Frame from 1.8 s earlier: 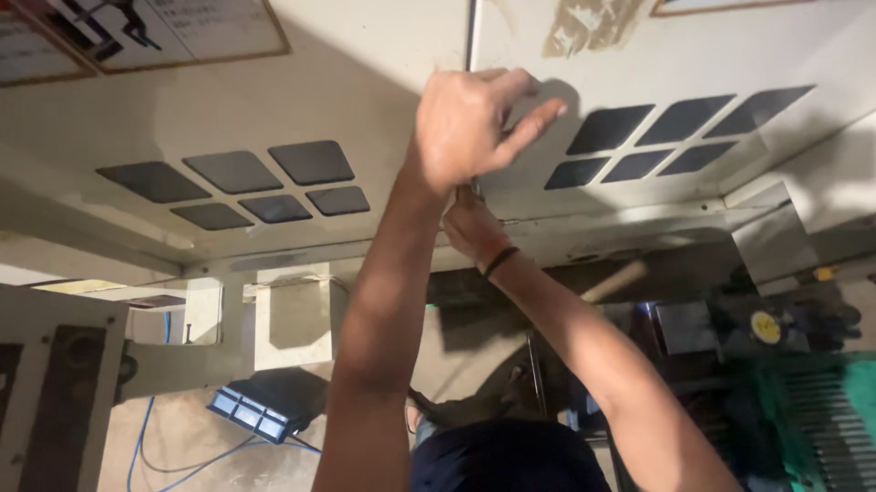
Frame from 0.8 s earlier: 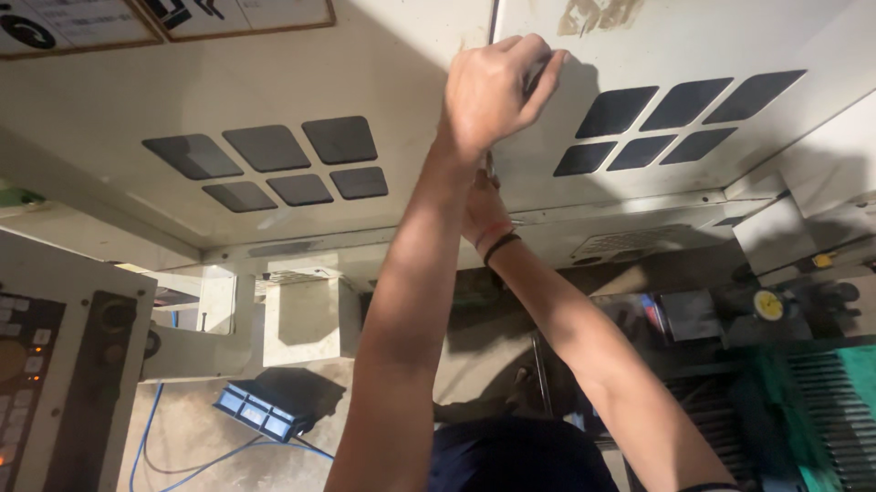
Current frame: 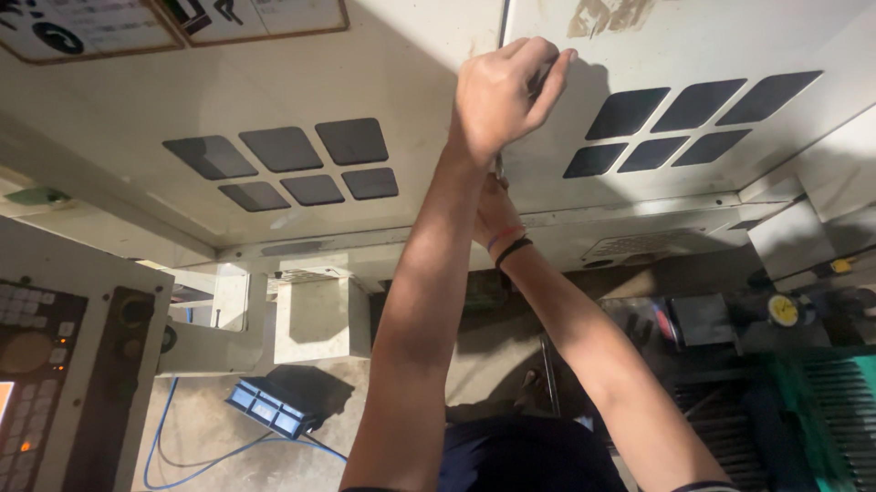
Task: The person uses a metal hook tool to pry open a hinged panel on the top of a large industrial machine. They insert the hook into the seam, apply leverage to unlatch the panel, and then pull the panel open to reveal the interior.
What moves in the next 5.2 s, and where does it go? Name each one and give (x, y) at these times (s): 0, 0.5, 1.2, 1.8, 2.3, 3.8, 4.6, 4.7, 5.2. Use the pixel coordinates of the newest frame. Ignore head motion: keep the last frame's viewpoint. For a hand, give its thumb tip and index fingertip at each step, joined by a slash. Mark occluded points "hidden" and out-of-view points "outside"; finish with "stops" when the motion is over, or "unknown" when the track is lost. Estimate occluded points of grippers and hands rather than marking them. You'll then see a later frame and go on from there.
cream vented door with red warning labels: (328, 98) (333, 101) (346, 99) (363, 99) (344, 89) stops
cream vented door with torn sticker residue: (671, 60) (671, 60) (671, 60) (685, 68) (664, 57) (684, 48) (677, 56) stops
left hand: (568, 54)/(549, 69) (572, 58)/(551, 68) (574, 58)/(555, 70) (593, 59)/(576, 68) (569, 54)/(550, 65) (573, 47)/(554, 59) stops
right hand: (459, 194)/(468, 187) (462, 196)/(473, 189) (467, 196)/(477, 186) (476, 193)/(482, 183) (480, 203)/(483, 166) (491, 203)/(497, 174) (486, 193)/(494, 177) (485, 192)/(494, 178) (489, 199)/(496, 185)

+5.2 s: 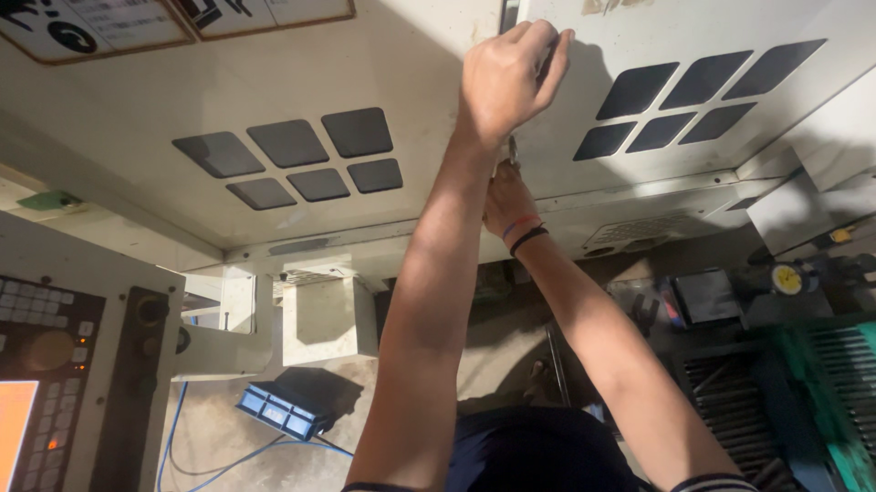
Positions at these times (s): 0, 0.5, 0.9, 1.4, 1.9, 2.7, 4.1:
cream vented door with torn sticker residue: (677, 37) (680, 38) (681, 37) (682, 37) (682, 34) (684, 29) (691, 24)

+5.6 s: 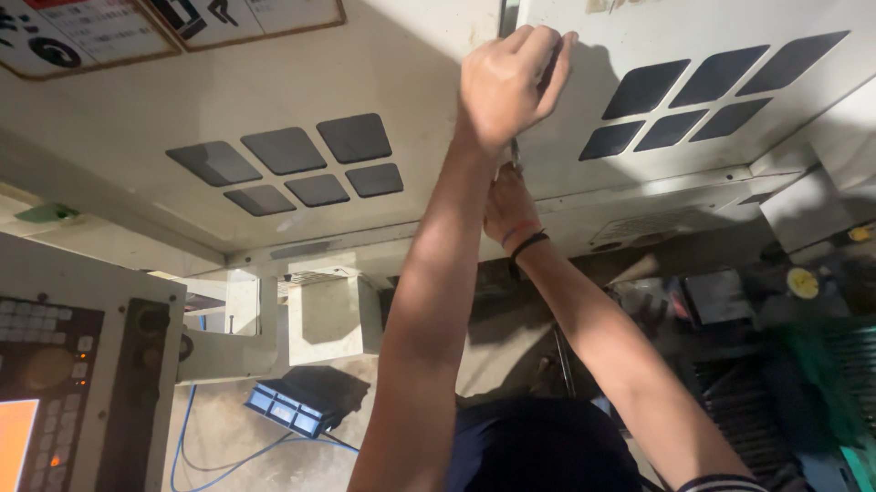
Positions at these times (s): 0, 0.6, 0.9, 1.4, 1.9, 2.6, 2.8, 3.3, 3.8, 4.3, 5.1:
left hand: (570, 38)/(548, 56) (573, 40)/(556, 57) (575, 46)/(560, 59) (572, 60)/(558, 69) (570, 61)/(558, 66) (579, 59)/(560, 64) (576, 60)/(558, 64) (571, 58)/(556, 66) (563, 59)/(550, 72) (564, 54)/(551, 67) (565, 51)/(552, 66)
right hand: (488, 204)/(494, 192) (464, 198)/(468, 180) (467, 203)/(470, 176) (463, 218)/(462, 189) (463, 223)/(462, 192) (463, 219)/(463, 188) (463, 209)/(465, 180) (460, 209)/(461, 182) (470, 214)/(463, 195) (462, 208)/(468, 195) (470, 208)/(472, 192)

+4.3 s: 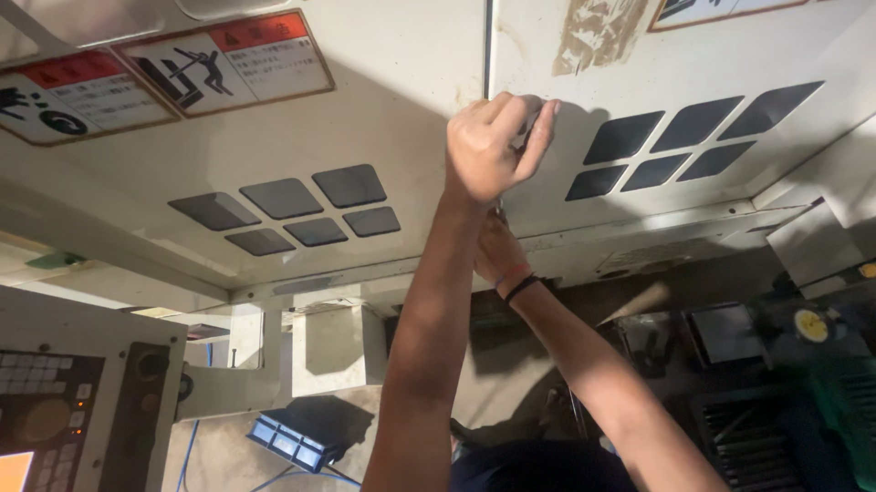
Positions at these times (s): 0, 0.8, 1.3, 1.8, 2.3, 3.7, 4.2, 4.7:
left hand: (551, 103)/(538, 115) (551, 100)/(538, 114) (553, 98)/(539, 109) (557, 97)/(544, 107) (560, 96)/(546, 107) (562, 96)/(545, 107) (566, 99)/(549, 108) (569, 103)/(553, 112)

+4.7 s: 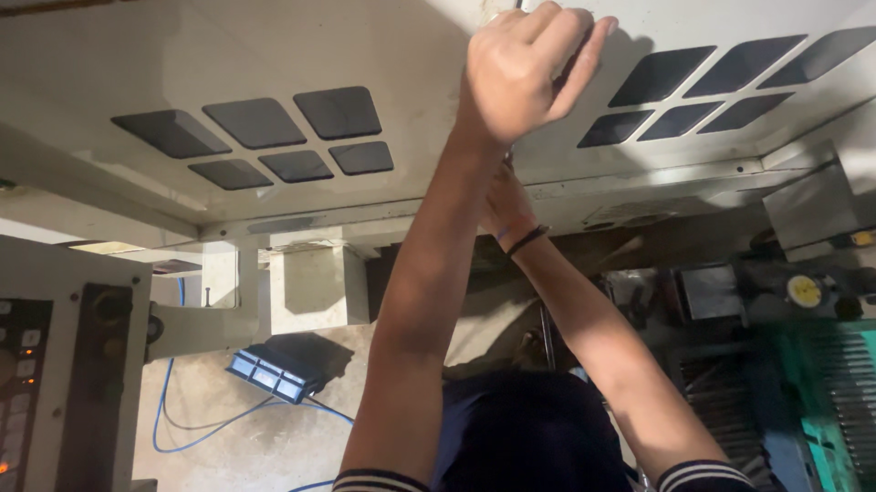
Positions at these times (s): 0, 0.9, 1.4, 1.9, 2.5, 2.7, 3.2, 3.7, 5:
thin metal hook tool: hidden hidden hidden hidden (515, 217) (503, 200) (500, 196) (503, 202) (495, 198)
cream vented door with red warning labels: (308, 64) hidden hidden hidden (308, 57) (313, 51) (310, 26) stops
cream vented door with torn sticker residue: (714, 23) (714, 23) (714, 23) (714, 23) (714, 23) (714, 23) (714, 23) (715, 1) outside
right hand: (461, 187)/(463, 159) (457, 199)/(460, 166) (455, 196)/(458, 164) (456, 196)/(464, 156) (521, 188)/(517, 157) (516, 157)/(503, 134) (500, 159)/(492, 125) (507, 164)/(497, 116) (486, 146)/(486, 108)

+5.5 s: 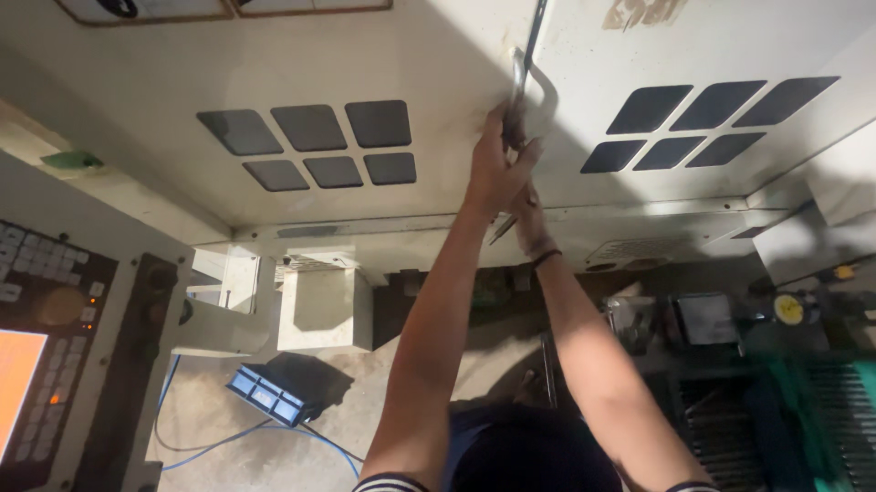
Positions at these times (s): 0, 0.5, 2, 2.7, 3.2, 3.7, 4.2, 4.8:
thin metal hook tool: (504, 228) (503, 236) (517, 236) stops
right hand: (504, 190)/(506, 153) (510, 199)/(510, 165) (527, 203)/(529, 166) stops

